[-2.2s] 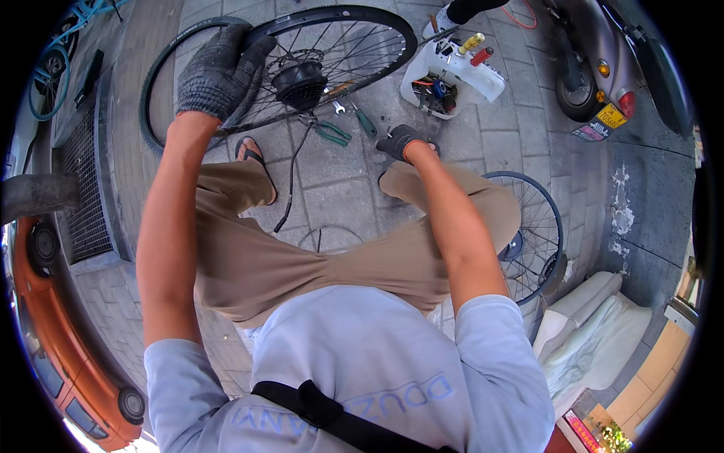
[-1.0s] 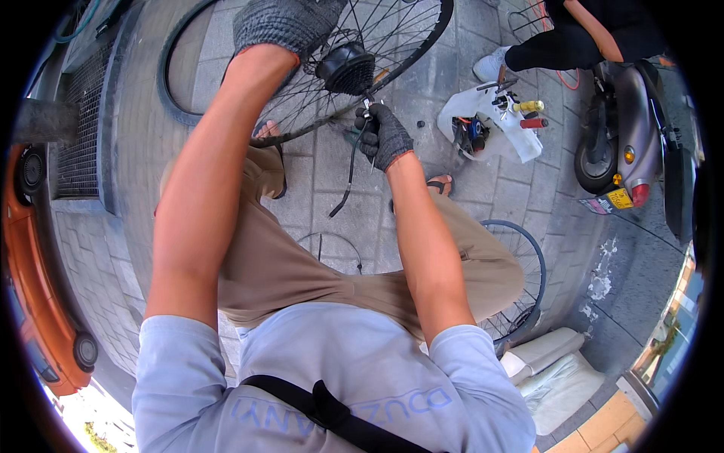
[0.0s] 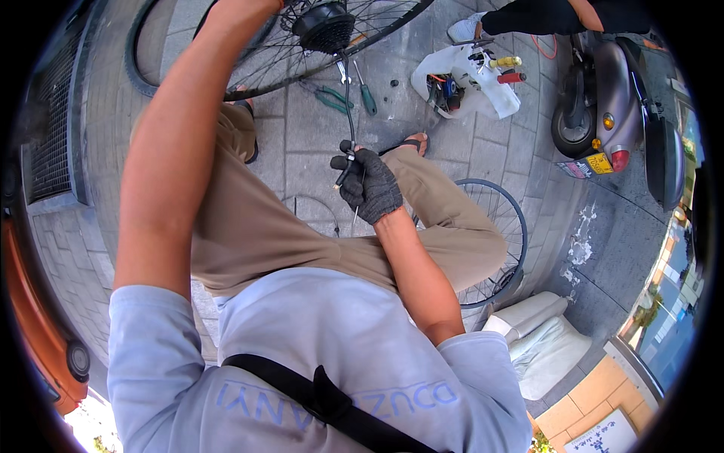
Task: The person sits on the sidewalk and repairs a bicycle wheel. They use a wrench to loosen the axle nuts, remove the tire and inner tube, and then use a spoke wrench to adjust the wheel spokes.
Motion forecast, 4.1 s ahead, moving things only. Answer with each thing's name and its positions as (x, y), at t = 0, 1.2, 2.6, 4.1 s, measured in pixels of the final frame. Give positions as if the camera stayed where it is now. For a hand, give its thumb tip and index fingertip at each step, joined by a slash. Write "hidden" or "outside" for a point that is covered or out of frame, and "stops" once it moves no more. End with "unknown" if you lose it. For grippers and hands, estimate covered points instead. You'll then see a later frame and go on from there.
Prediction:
black bicycle wheel with hub motor and cable: (324, 25) (332, 7) outside (321, 17)
right hand: (357, 149)/(342, 149) (388, 120)/(397, 128) (350, 68)/(344, 79) (362, 170)/(361, 184)

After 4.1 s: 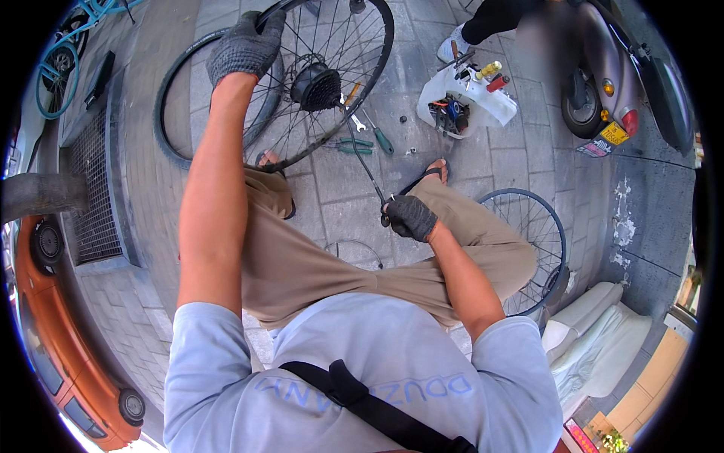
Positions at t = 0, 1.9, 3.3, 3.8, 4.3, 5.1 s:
black bicycle wheel with hub motor and cable: (313, 84) (326, 84) (340, 83) (326, 76) (327, 79) (335, 88)
left hand: (282, 17)/(254, 16) (280, 17)/(255, 16) (274, 53)/(265, 56) (254, 46)/(246, 53) (253, 49)/(243, 57) (320, 38)/(300, 44)
right hand: (385, 207)/(387, 219) (375, 181)/(376, 187) (448, 117)/(454, 117) (456, 106)/(460, 105) (455, 113)/(457, 111) (429, 173)/(429, 163)

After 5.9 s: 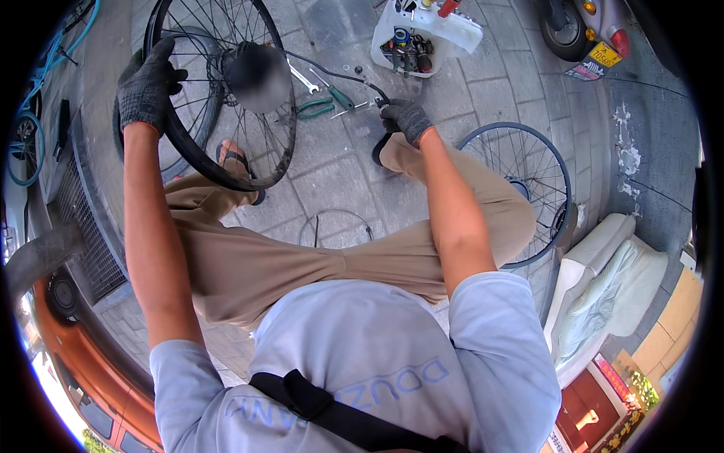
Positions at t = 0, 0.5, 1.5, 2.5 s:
black bicycle wheel with hub motor and cable: (241, 75) (243, 69) (232, 77) (220, 65)
small metal socket tool: (382, 104) (405, 95) (389, 90) (295, 60)
left hand: (172, 40)/(168, 53) (172, 37)/(171, 45) (181, 27)/(183, 39) (189, 31)/(191, 41)
right hand: (382, 113)/(380, 110) (403, 104)/(399, 93) (389, 94)/(388, 84) (297, 63)/(301, 55)

